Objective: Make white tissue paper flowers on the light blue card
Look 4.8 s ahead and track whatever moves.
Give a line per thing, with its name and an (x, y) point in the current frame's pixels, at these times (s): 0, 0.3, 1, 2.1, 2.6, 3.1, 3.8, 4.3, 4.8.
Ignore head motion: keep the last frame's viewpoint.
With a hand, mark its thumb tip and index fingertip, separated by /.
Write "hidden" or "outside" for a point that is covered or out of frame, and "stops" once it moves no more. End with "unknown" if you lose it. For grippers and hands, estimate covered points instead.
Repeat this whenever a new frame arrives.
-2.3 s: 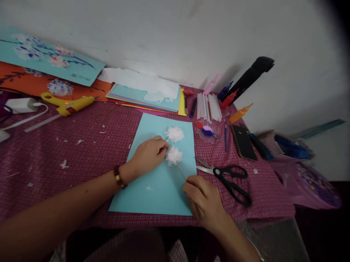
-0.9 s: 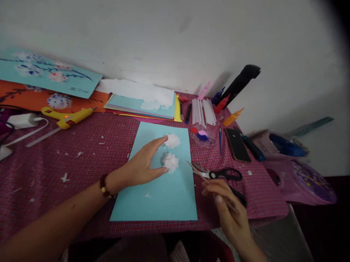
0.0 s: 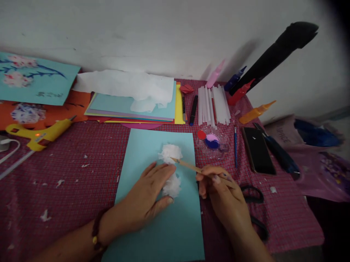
wooden stick: (201, 172) (203, 170) (208, 222) (236, 213) (253, 227) (289, 256) (203, 181) (167, 193) (173, 197)
light blue card with white flowers: (157, 189) (157, 189) (157, 189) (173, 159) (167, 176) (163, 176) (141, 167) (144, 174) (146, 177)
left hand: (171, 199)/(178, 170) (173, 213)/(183, 185) (88, 194)/(102, 175) (128, 163)/(141, 162) (125, 188)/(142, 173) (116, 183)/(136, 170) (110, 170)/(118, 160) (108, 170)/(116, 152) (113, 176)/(123, 164)
right hand: (213, 176)/(204, 173) (212, 172)/(204, 170) (226, 237)/(213, 225) (216, 218)/(223, 201) unknown

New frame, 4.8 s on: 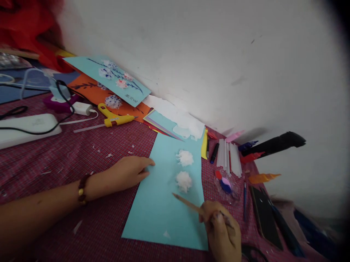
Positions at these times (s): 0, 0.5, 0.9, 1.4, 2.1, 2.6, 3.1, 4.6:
wooden stick: (201, 212) (206, 210) (202, 204) (207, 205) (212, 203) (189, 212) (181, 205) (193, 202)
left hand: (147, 172)/(155, 166) (147, 172)/(154, 167) (147, 172)/(153, 167) (149, 174)/(153, 179) (149, 175)/(153, 177) (164, 206)/(159, 204) (158, 203)/(164, 211) (160, 209)/(177, 200)
right hand: (214, 213)/(205, 226) (215, 207)/(203, 207) (208, 206)/(202, 201) (215, 198)/(206, 201) (221, 193)/(216, 200) (177, 205)/(172, 215) (166, 199)/(165, 214) (178, 195)/(180, 206)

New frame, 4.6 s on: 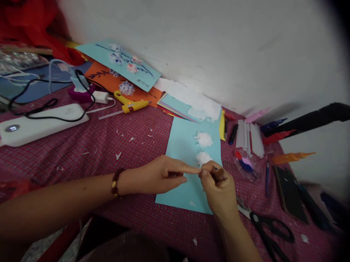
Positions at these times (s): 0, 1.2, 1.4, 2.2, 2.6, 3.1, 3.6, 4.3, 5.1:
wooden stick: (217, 175) (215, 173) (216, 174) (205, 180) (209, 176) (218, 179) (221, 178) (232, 168) hidden
left hand: (186, 181)/(201, 174) (192, 171)/(201, 171) (194, 173)/(202, 172) (190, 164)/(193, 172) (188, 171)/(193, 174) (175, 176)/(204, 171) (174, 170)/(199, 168) (179, 178)/(193, 159) (214, 95)/(214, 98)
right hand: (201, 170)/(203, 179) (198, 164)/(196, 170) (199, 167)/(200, 172) (198, 176)/(197, 179) (197, 172)/(199, 174) (209, 171)/(212, 173) (210, 164)/(206, 168) (223, 161)/(219, 174) (236, 162)/(228, 155)

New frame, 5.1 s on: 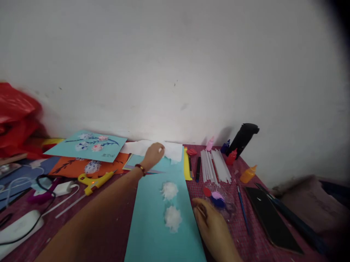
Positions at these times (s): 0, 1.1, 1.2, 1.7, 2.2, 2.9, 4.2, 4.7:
white tissue paper sheet: (164, 150) outside outside outside outside outside outside outside
right hand: (197, 209)/(191, 202) outside outside outside outside outside outside outside

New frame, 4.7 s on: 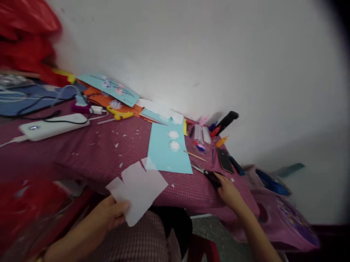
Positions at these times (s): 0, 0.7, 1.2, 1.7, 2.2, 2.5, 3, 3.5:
black-handled scissors: (209, 175) (199, 222) (175, 225) (173, 219) (172, 218) (172, 220) stops
left hand: (130, 200)/(134, 194) (137, 201)/(145, 190) (135, 208)/(144, 199) (136, 209)/(145, 199) (137, 212)/(146, 200) (138, 208)/(146, 198) (139, 209)/(146, 201) (140, 207)/(145, 205)
right hand: (219, 187)/(211, 172) (197, 235)/(192, 214) (176, 240)/(166, 220) (171, 232)/(165, 217) (170, 232)/(166, 220) (169, 233)/(165, 218) stops

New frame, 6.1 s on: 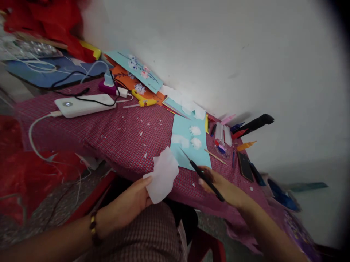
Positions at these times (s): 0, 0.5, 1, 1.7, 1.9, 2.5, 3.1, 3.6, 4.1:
white tissue paper sheet: (162, 175) (170, 180) (179, 185) (179, 185) (179, 186) (179, 186) (179, 191) (179, 191) (179, 195)
black-handled scissors: (200, 173) (201, 232) (203, 230) (205, 227) (206, 228) (205, 227) (201, 218) (200, 219) (198, 209)
left hand: (154, 177)/(165, 174) (174, 187)/(176, 184) (182, 195)/(184, 191) (185, 198)/(185, 197) (185, 198)/(185, 198) (184, 198)/(185, 199) (187, 206)/(188, 207) (187, 206)/(188, 209) (188, 211)/(189, 210)
right hand: (197, 179)/(192, 169) (218, 256)/(197, 225) unknown

